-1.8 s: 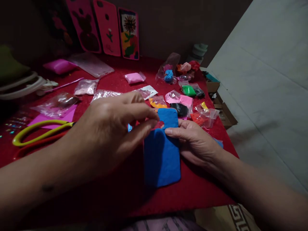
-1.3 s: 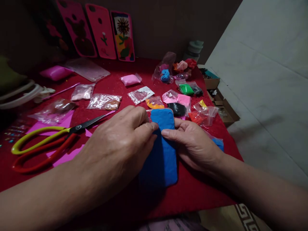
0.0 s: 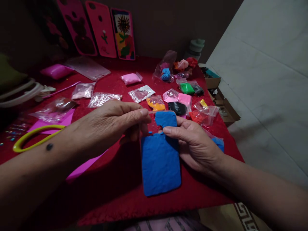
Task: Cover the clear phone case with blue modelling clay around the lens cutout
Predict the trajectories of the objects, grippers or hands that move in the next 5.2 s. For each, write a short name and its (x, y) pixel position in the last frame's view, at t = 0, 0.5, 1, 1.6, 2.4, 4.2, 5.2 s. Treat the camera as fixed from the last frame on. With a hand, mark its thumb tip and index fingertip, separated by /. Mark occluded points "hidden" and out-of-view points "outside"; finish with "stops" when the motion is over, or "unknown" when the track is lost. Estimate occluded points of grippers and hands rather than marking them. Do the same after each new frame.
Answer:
clear phone case covered with blue clay: (161, 153) (160, 155) (160, 154) (159, 153) (159, 155) (158, 159) (156, 159)
left hand: (151, 113)/(147, 134) (154, 112)/(144, 134) (153, 112)/(143, 133) (153, 111)/(145, 133) (149, 114)/(144, 133) (161, 131)/(160, 123) (157, 134)/(153, 127)
right hand: (160, 130)/(160, 123) (158, 134)/(159, 124) (159, 134)/(158, 123) (158, 131)/(159, 124) (159, 136)/(160, 124) (166, 118)/(159, 120) (164, 120)/(164, 122)

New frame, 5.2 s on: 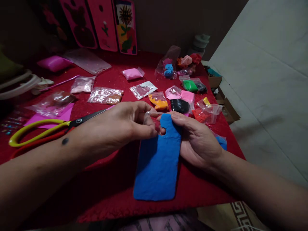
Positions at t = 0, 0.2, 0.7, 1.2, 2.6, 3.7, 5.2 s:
left hand: (160, 131)/(156, 124) (165, 130)/(159, 124) (167, 130)/(160, 124) (159, 130)/(158, 125) (162, 131)/(157, 125) (169, 132)/(160, 124) (163, 130)/(158, 121)

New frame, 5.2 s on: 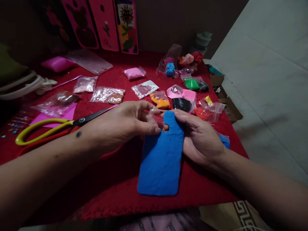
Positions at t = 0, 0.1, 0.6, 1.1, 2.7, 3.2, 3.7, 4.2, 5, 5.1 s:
clear phone case covered with blue clay: (162, 153) (162, 153) (161, 150) (159, 144) (153, 142) (153, 143) (155, 151) stops
left hand: (165, 128)/(160, 119) (166, 128)/(160, 121) (168, 126)/(157, 120) (162, 123)/(152, 120) (166, 123)/(157, 119) (167, 124)/(155, 117) (173, 128)/(163, 112) (167, 117)/(160, 106) (156, 112)/(154, 108) (155, 113)/(153, 112)
right hand: (171, 113)/(170, 114) (171, 113)/(169, 114) (162, 133)/(161, 117) (169, 120)/(168, 119) unknown

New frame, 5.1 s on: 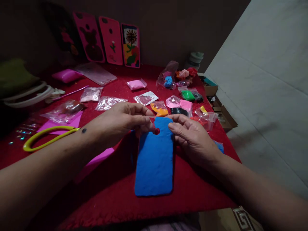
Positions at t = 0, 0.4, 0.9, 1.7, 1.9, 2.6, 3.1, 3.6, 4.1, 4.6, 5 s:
clear phone case covered with blue clay: (155, 156) (154, 160) (153, 164) stops
small plastic bag of blue clay: (218, 147) (218, 147) (213, 154) (170, 143) (167, 135) (160, 130) (165, 130) (165, 132) (161, 132) (166, 131) (163, 134)
left hand: (156, 122)/(154, 121) (154, 121)/(153, 125) (156, 116)/(148, 127) (173, 140)/(172, 135) (166, 129)/(160, 127) (161, 116)/(149, 120) (164, 132)/(167, 126) (166, 134)/(164, 137) (162, 144)/(163, 136) (163, 137)/(166, 136) (159, 130)/(166, 132)
right hand: (165, 123)/(164, 120) (215, 135)/(212, 125) (206, 156)/(210, 137) (171, 145)/(166, 122) (166, 133)/(155, 111) (162, 130)/(159, 98) (162, 131)/(158, 98) (163, 134)/(156, 100) (166, 137)/(156, 103) (167, 134)/(157, 101) (167, 136)/(154, 104)

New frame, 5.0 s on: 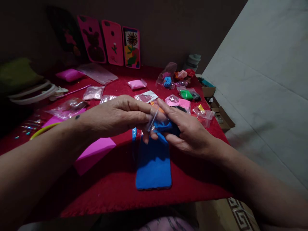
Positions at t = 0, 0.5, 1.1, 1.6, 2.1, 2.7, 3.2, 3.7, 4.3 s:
small plastic bag of blue clay: (163, 124) (162, 125) (165, 125) (166, 119) (168, 120) (164, 122) (164, 124) (165, 126) (193, 129)
small piece of blue clay: hidden hidden hidden (154, 105) (151, 103) (152, 113) (158, 118) (156, 122) (146, 106)
left hand: (159, 122)/(166, 125) (159, 132)/(163, 131) (163, 125)/(159, 136) (155, 106)/(156, 113) (150, 99)/(151, 107) (161, 120)/(157, 120) (164, 127)/(162, 127) (161, 129)/(157, 131) (153, 97)/(147, 108)
right hand: (166, 130)/(155, 99) (164, 132)/(152, 103) (166, 131)/(154, 103) (167, 126)/(159, 99) (170, 126)/(162, 98) (164, 127)/(158, 100) (163, 129)/(155, 100) (165, 130)/(157, 98) (183, 139)/(177, 113)

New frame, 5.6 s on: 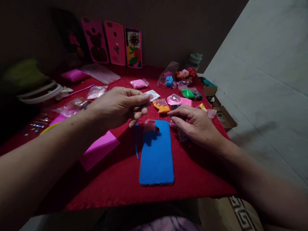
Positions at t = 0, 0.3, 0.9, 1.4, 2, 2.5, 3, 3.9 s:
small piece of blue clay: (145, 106) (146, 103) (145, 102) hidden hidden (154, 113) (155, 116) (158, 121)
left hand: (153, 99)/(147, 107) (146, 104)/(150, 101) (144, 104)/(150, 103) (147, 103)/(143, 105) (153, 111)/(150, 113) (161, 120)/(162, 114) (160, 123)/(160, 112) (144, 105)/(145, 108)
right hand: (173, 118)/(166, 116) (169, 120)/(163, 117) (164, 119)/(159, 117) (181, 119)/(171, 115) (175, 115)/(166, 115) (160, 107)/(158, 116) (156, 119)/(161, 121) (156, 117)/(157, 117)

